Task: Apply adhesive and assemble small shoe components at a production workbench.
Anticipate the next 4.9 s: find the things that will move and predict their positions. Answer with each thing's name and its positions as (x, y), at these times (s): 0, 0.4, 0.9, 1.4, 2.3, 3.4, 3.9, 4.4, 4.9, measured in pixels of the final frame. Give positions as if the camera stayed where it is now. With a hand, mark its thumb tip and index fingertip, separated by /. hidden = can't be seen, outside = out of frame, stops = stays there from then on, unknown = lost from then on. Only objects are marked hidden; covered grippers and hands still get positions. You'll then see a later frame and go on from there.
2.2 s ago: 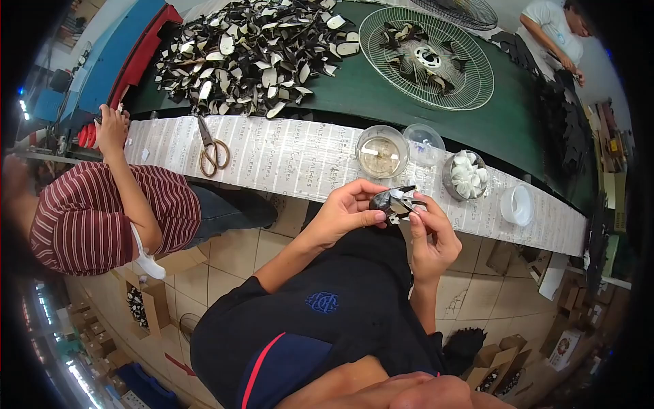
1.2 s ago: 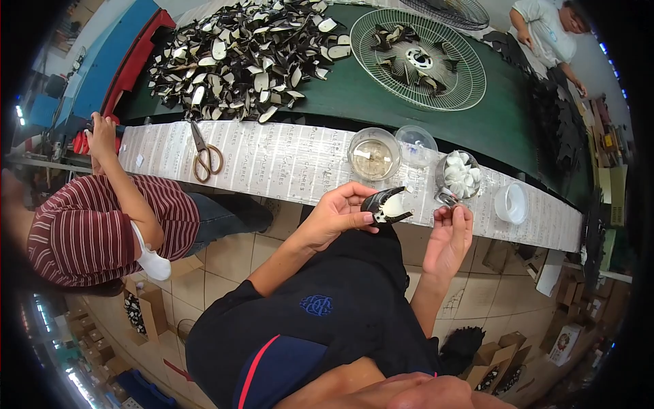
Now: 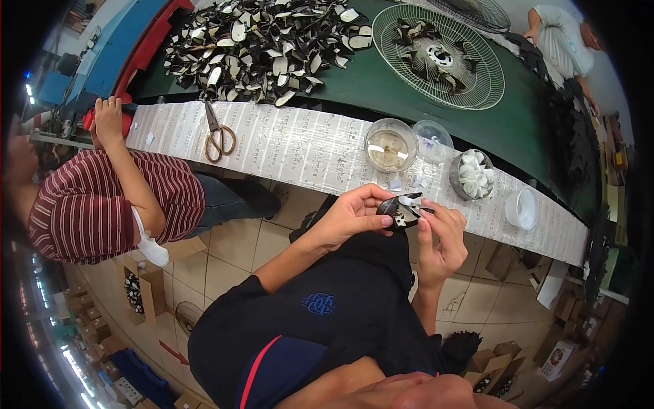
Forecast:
black and white shoe heel: (400, 211) (403, 210) (400, 205) (399, 202) (392, 205) (395, 205) (396, 201) (435, 30) hidden
metal clip with cotton swab: (415, 204) (431, 202) (445, 199) (452, 197) (413, 213) (430, 210) (452, 203) (468, 217) (463, 217)
left hand: (389, 219)/(395, 200) (391, 220)/(395, 200) (390, 215)/(394, 197) (388, 210)/(392, 194) (383, 210)/(387, 196) (382, 208)/(387, 196) (384, 205)/(388, 192) (421, 43)/(412, 7) (313, 88)/(317, 83)
right hand: (423, 218)/(426, 213) (429, 215)/(436, 208) (449, 214)/(453, 208) (453, 210)/(459, 205) (420, 225)/(427, 220) (439, 220)/(443, 216) (459, 214)/(465, 210) (476, 228)/(479, 225) (473, 226)/(475, 223)

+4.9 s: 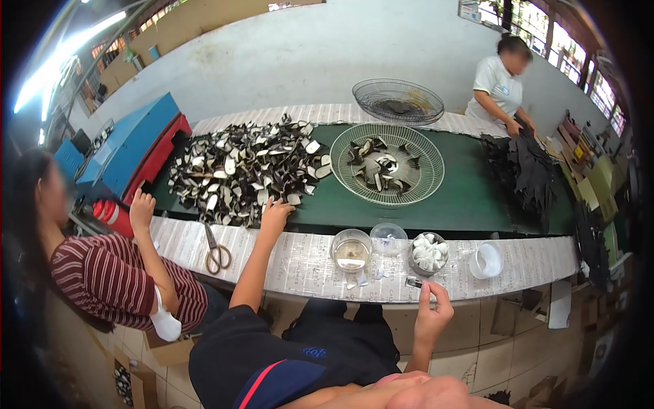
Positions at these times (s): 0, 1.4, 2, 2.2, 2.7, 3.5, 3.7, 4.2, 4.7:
black and white shoe heel: hidden (344, 297) (353, 292) (351, 289) (355, 305) (361, 314) (365, 318) (362, 339) (361, 349)
metal clip with cotton swab: (416, 283) (398, 292) (376, 293) (369, 296) (365, 313) (371, 329) (383, 324) (374, 340) (406, 354)
left hand: (290, 213)/(293, 208) (339, 279)/(356, 290) (339, 288)/(353, 282) (336, 287)/(348, 275) (344, 308)/(353, 291) (351, 318)/(361, 299) (355, 323)/(363, 305) (354, 346)/(361, 327) (349, 349)/(359, 335)
right hand: (427, 287)/(428, 284) (413, 297)/(411, 292) (389, 297)/(391, 291) (380, 300)/(383, 296) (370, 321)/(375, 317) (382, 334)/(385, 331) (389, 333)/(392, 327) (375, 353)/(381, 345) (409, 365)/(414, 359)

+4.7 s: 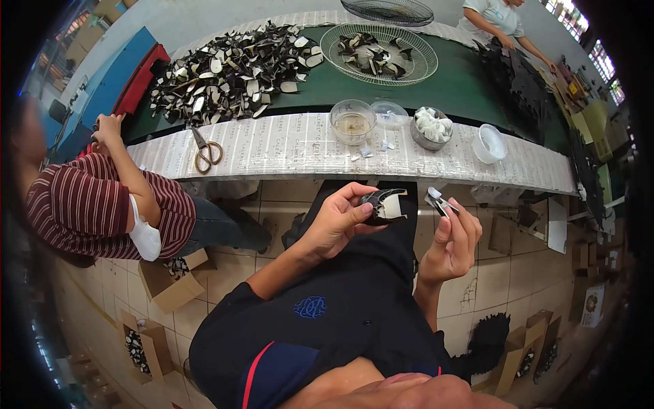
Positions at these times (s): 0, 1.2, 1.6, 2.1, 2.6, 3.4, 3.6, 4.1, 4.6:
black and white shoe heel: (383, 206) (323, 164) (326, 199) (356, 213) (385, 196) (392, 192) (389, 190) (395, 216) (389, 242)
metal clip with cotton swab: (439, 201) (373, 157) (374, 184) (377, 199) (396, 185) (413, 174) (423, 176) (464, 202) (463, 210)
left hand: (370, 204)/(377, 191) (309, 168)/(316, 163) (306, 203)/(319, 201) (335, 217)/(343, 207) (371, 202)/(372, 193) (379, 195)/(379, 189) (377, 196)/(376, 188) (375, 222)/(380, 201) (359, 250)/(380, 226)
right hand: (444, 216)/(449, 208) (391, 150)/(381, 156) (391, 178)/(386, 190) (384, 214)/(390, 204) (403, 198)/(411, 188) (417, 188)/(424, 179) (423, 191)/(432, 180) (478, 191)/(462, 193) (470, 190)/(449, 201)

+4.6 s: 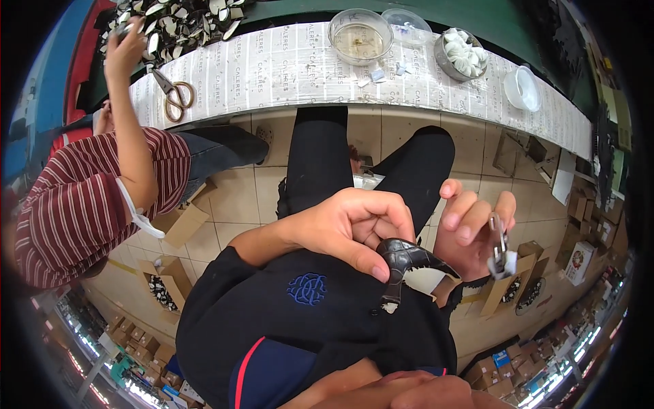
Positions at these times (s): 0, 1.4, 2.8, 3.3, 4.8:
black and white shoe heel: (412, 270) (415, 277) (413, 268) (414, 272) (405, 300)
metal clip with cotton swab: (500, 248) (478, 274) (484, 266) (501, 247) (481, 287)
left hand: (378, 278)/(404, 241) (392, 279)/(422, 256) (388, 267)/(415, 247) (390, 272)/(416, 252) (388, 295)/(413, 286)
right hand: (515, 223)/(489, 230) (496, 237)/(474, 250) (496, 229)/(478, 246) (507, 210)/(495, 225) (502, 252)/(482, 267)

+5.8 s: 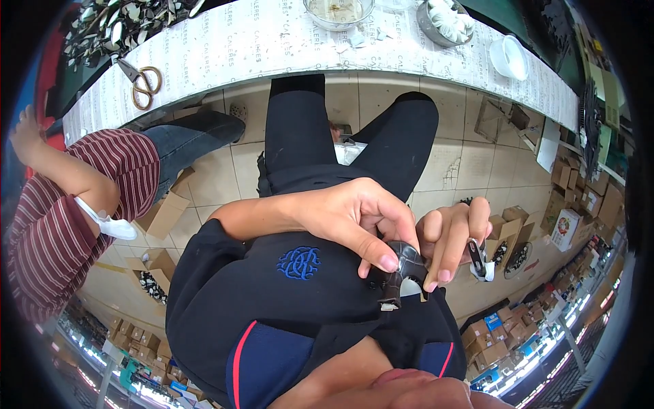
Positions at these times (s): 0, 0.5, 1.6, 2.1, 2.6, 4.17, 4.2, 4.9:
black and white shoe heel: (404, 272) (403, 273) (399, 253) (399, 254) (397, 255) (391, 258) stops
metal clip with cotton swab: (479, 260) (516, 195) (492, 188) (485, 253) (474, 263) (453, 281) stops
left hand: (390, 267)/(412, 258) (389, 262)/(414, 253) (395, 234)/(414, 238) (401, 231)/(417, 238) (400, 230)/(416, 236) (393, 244)/(411, 247) stops
right hand: (496, 225)/(480, 240) (515, 179)/(511, 184) (496, 171)/(488, 172) (500, 234)/(489, 229) (504, 238)/(479, 240) (484, 256)/(460, 259) (484, 256)/(460, 259) (468, 256)/(454, 262)

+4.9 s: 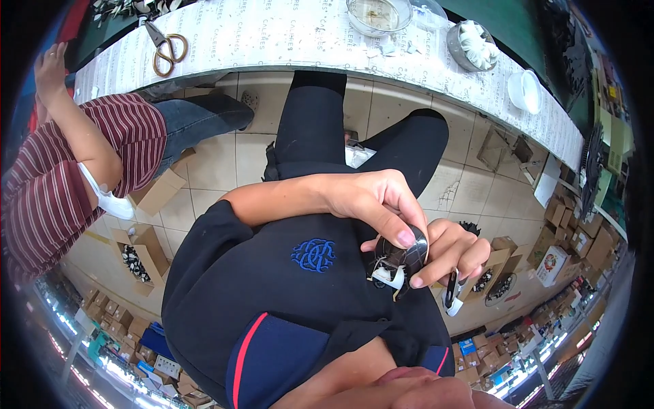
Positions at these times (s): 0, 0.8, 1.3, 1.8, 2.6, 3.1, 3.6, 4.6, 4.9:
black and white shoe heel: (398, 261) (395, 262) (401, 258) (407, 209) hidden hidden hidden (474, 186) (453, 196)
metal clip with cotton swab: (452, 292) (447, 296) (497, 259) (480, 196) hidden hidden hidden hidden hidden
left hand: (406, 246)/(418, 253) (404, 247)/(414, 254) (410, 233)/(421, 243) (404, 191)/(416, 194) (334, 108)/(337, 105) (337, 108)/(338, 104) (337, 112)/(338, 105) (460, 162)/(472, 153) (450, 156)/(460, 161)
right hand: (471, 267)/(457, 271) (464, 270)/(451, 275) (504, 237)/(495, 244) (477, 183)/(473, 184) (353, 18)/(348, 21) (348, 35)/(339, 38) (328, 60)/(316, 64) (413, 128)/(406, 135) (414, 124)/(406, 131)

